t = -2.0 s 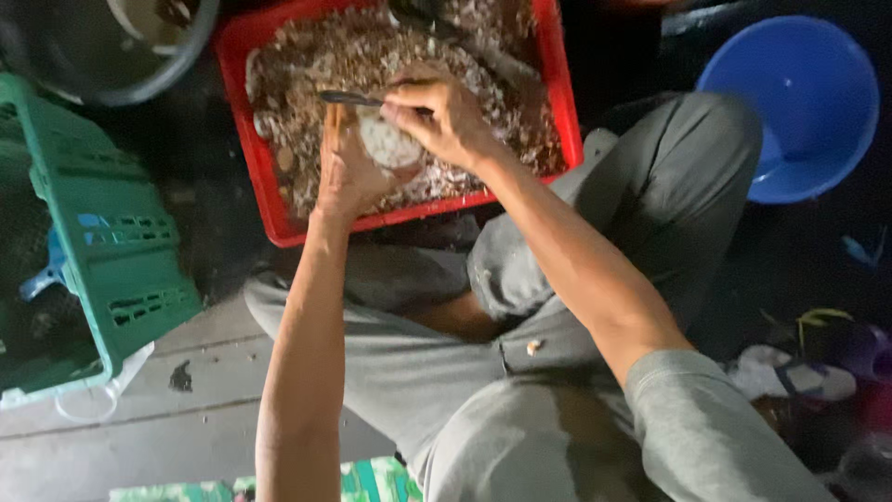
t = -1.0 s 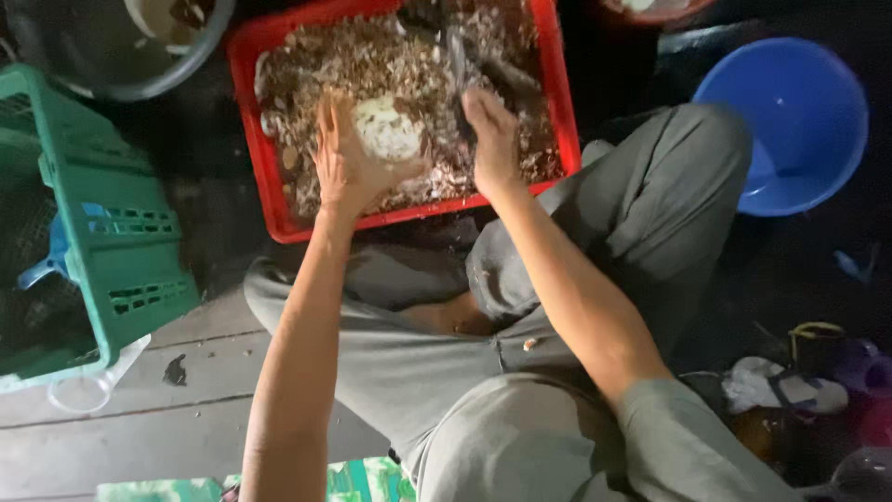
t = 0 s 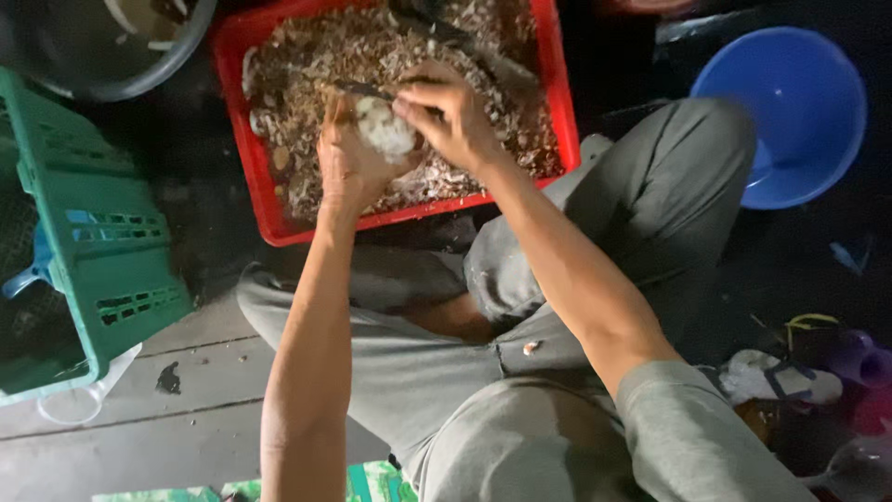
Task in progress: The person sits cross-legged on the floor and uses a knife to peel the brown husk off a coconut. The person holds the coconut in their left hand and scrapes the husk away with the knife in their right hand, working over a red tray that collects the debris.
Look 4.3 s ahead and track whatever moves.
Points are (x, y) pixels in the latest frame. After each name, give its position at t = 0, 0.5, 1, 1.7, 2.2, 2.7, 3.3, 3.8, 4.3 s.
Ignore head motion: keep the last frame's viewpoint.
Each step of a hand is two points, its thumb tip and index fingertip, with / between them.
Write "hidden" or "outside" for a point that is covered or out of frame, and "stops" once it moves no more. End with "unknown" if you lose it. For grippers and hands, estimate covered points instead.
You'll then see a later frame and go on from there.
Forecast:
small dark peeling knife: (376, 93) (363, 98) (366, 98) (425, 82) (370, 96) (386, 87) (435, 64) (429, 62) (349, 136)
left hand: (422, 148)/(377, 104) (435, 156)/(371, 105) (419, 138)/(386, 106) (421, 185)/(368, 72) (425, 157)/(362, 95) (432, 158)/(356, 92) (408, 174)/(366, 56) (420, 166)/(345, 92) (421, 138)/(380, 99)
right hand: (392, 106)/(392, 105) (381, 116)/(381, 113) (385, 115)/(382, 110) (449, 101)/(440, 98) (385, 116)/(388, 117) (393, 109)/(392, 118) (451, 81)/(444, 71) (443, 83)/(436, 79) (385, 130)/(386, 125)

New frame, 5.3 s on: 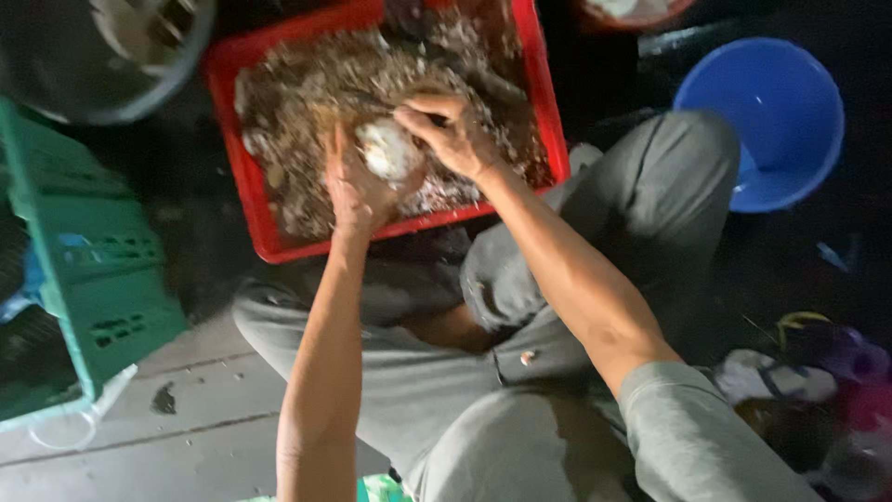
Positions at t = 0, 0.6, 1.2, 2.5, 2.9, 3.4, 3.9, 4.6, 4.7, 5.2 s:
partly peeled coconut: (389, 151) (392, 141) (382, 136) (383, 136) (386, 131) (382, 144) (381, 149) (382, 146) (374, 131) (382, 137)
small dark peeling knife: (382, 107) (424, 79) (412, 103) (396, 90) (417, 92) (378, 98) (382, 103) (376, 119) (379, 100) (386, 83)
left hand: (423, 161)/(341, 107) (426, 166)/(344, 91) (413, 160)/(366, 105) (421, 167)/(336, 84) (422, 155)/(360, 94) (413, 168)/(347, 101) (416, 179)/(367, 117) (412, 156)/(370, 107) (409, 158)/(365, 107) (412, 166)/(366, 112)
right hand: (397, 126)/(395, 124) (439, 98)/(433, 90) (416, 108)/(411, 106) (407, 99)/(400, 91) (415, 111)/(409, 108) (390, 111)/(385, 104) (388, 115)/(384, 119) (385, 129)/(381, 118) (389, 128)/(383, 120) (392, 116)/(389, 109)

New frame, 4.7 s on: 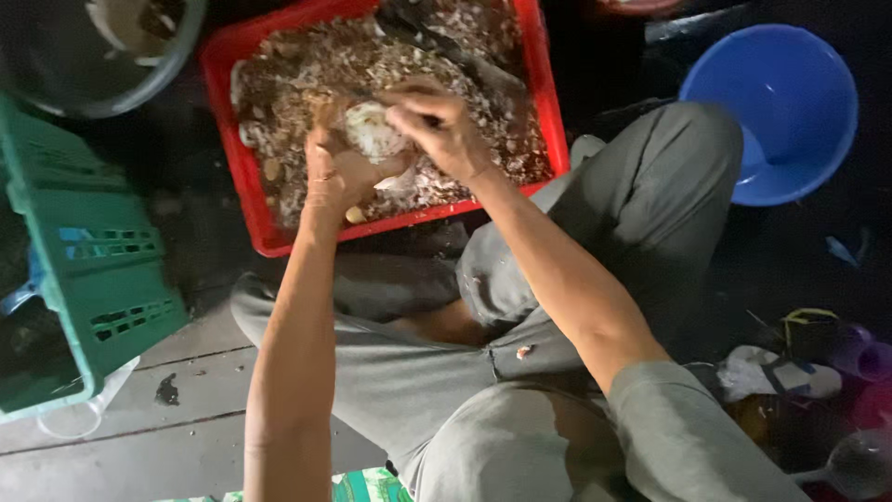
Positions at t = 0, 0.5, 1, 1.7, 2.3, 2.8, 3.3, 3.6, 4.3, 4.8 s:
partly peeled coconut: (375, 132) (383, 139) (390, 136) (386, 154) (377, 144) (387, 145) (393, 148) (385, 154) (390, 148) (391, 148)
small dark peeling knife: (379, 102) (386, 84) (393, 77) (417, 82) (379, 125) (366, 102) (370, 109) (357, 133) (363, 106) (379, 104)
left hand: (410, 159)/(366, 109) (414, 167)/(367, 114) (371, 159)/(367, 102) (408, 189)/(358, 109) (413, 170)/(342, 113) (423, 174)/(346, 118) (420, 172)/(352, 120) (427, 173)/(366, 121) (426, 166)/(353, 115) (423, 167)/(345, 115)
right hand: (390, 129)/(384, 122) (393, 118)/(390, 110) (402, 104)/(401, 92) (436, 101)/(430, 97) (393, 139)/(396, 145) (379, 128)/(378, 126) (381, 130)/(381, 129) (375, 127)/(379, 126) (383, 130)/(390, 136) (388, 130)/(384, 128)

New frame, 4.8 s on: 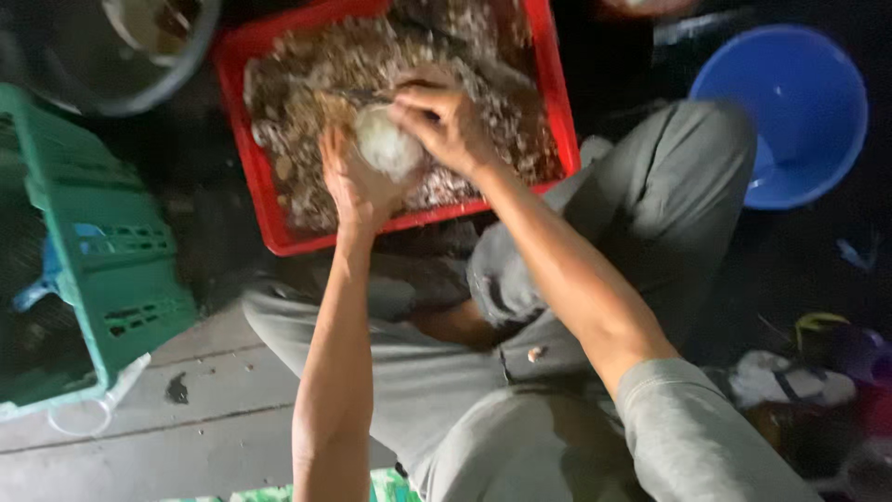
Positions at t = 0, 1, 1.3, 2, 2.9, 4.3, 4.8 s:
small dark peeling knife: (376, 98) (396, 91) (354, 145) (380, 108) (364, 114) (376, 105) (356, 126)
left hand: (420, 162)/(340, 109) (423, 169)/(334, 104) (413, 145)/(380, 101) (416, 155)/(343, 102) (402, 146)/(339, 92) (427, 156)/(359, 106) (403, 150)/(353, 115)
right hand: (386, 125)/(381, 122) (425, 102)/(416, 97) (394, 127)/(397, 137) (390, 118)/(383, 110) (381, 123)/(379, 122) (387, 111)/(380, 99) (385, 128)/(380, 119)

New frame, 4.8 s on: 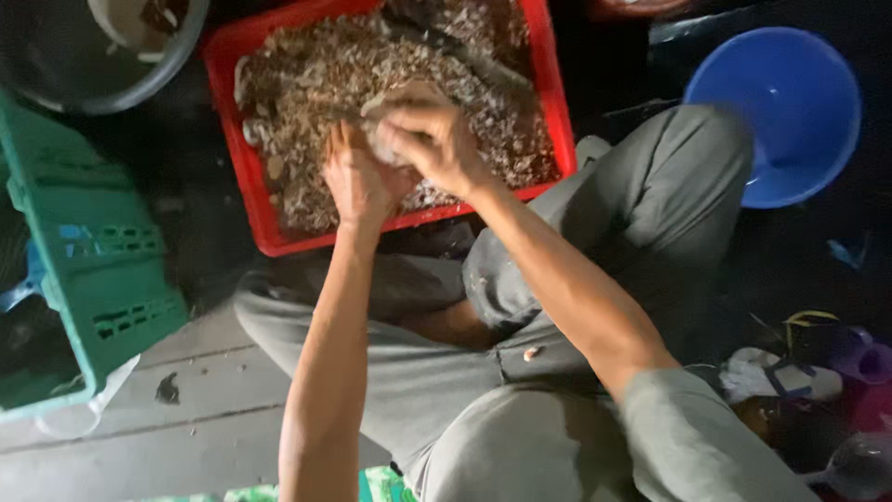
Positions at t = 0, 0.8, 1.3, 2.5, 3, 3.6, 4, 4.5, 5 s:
small dark peeling knife: (365, 123) (360, 117) (425, 70) (377, 89) (425, 81) (368, 98) (414, 108) (401, 109) (357, 110)
left hand: (411, 149)/(362, 113) (431, 152)/(378, 96) (434, 166)/(375, 89) (424, 163)/(355, 101) (424, 191)/(371, 77) (433, 156)/(405, 100) (437, 152)/(391, 82) (423, 148)/(380, 85) (412, 162)/(388, 116)
right hand: (394, 126)/(389, 116) (389, 117)/(388, 112) (437, 99)/(428, 100) (392, 116)/(389, 106) (443, 107)/(435, 109) (406, 110)/(401, 101) (415, 110)/(407, 104) (413, 121)/(408, 107) (389, 128)/(384, 117)

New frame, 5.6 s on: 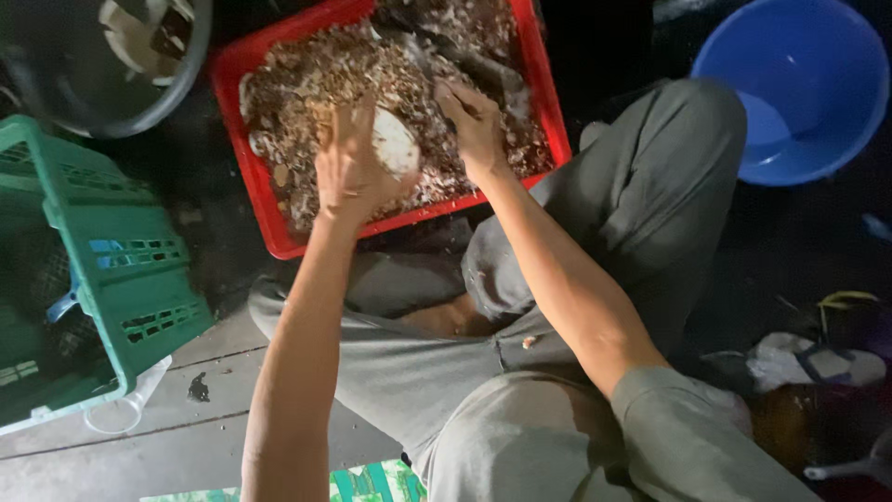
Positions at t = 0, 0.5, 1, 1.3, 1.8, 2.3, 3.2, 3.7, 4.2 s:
partly peeled coconut: (389, 145) (375, 147) (366, 139) (369, 150) (360, 157) (362, 147) (379, 146) (374, 144) (394, 147)
small dark peeling knife: (424, 70) (415, 77) (354, 111) (335, 139) (336, 162) (348, 137) (399, 95) (360, 104) (376, 102)
left hand: (410, 175)/(367, 92) (403, 184)/(356, 103) (402, 151)/(364, 113) (413, 164)/(376, 117) (407, 172)/(383, 129) (372, 145)/(367, 117) (419, 173)/(353, 94) (410, 158)/(359, 115) (418, 168)/(367, 123)
right hand: (438, 94)/(434, 82) (437, 100)/(430, 90) (379, 130)/(377, 128) (370, 127)/(368, 123) (365, 150)/(371, 145) (382, 134)/(381, 135) (409, 114)/(402, 112) (376, 129)/(373, 127) (381, 130)/(377, 122)

